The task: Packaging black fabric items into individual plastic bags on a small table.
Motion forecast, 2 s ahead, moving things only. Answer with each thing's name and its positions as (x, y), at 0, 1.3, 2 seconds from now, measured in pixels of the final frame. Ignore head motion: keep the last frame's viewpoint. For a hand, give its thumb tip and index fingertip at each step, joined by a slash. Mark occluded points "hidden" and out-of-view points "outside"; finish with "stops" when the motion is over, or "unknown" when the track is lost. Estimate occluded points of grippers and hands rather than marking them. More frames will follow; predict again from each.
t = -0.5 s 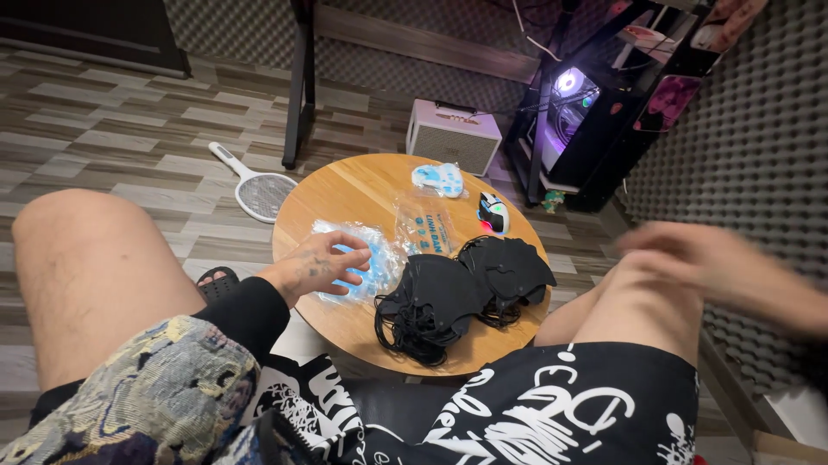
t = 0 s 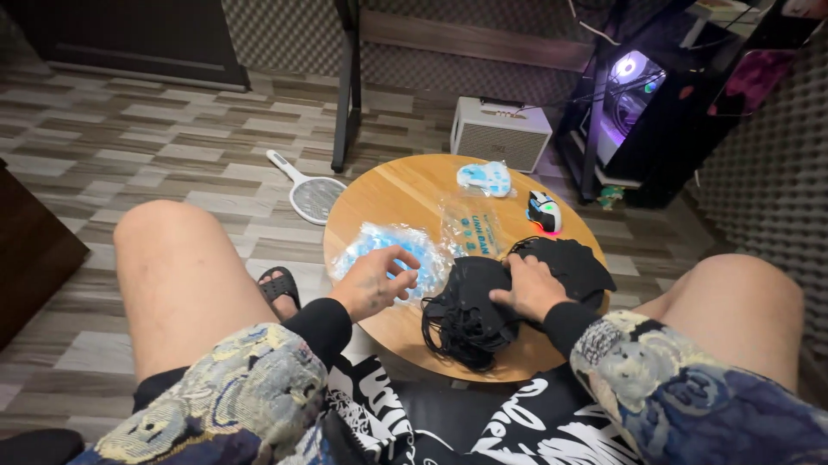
black fabric face mask: (481, 287) (416, 266) (410, 257)
left hand: (416, 274)/(416, 269) (407, 240)/(408, 255) (403, 246)/(400, 246)
right hand: (490, 296)/(506, 266) (497, 307)/(513, 275) (521, 289)/(523, 281)

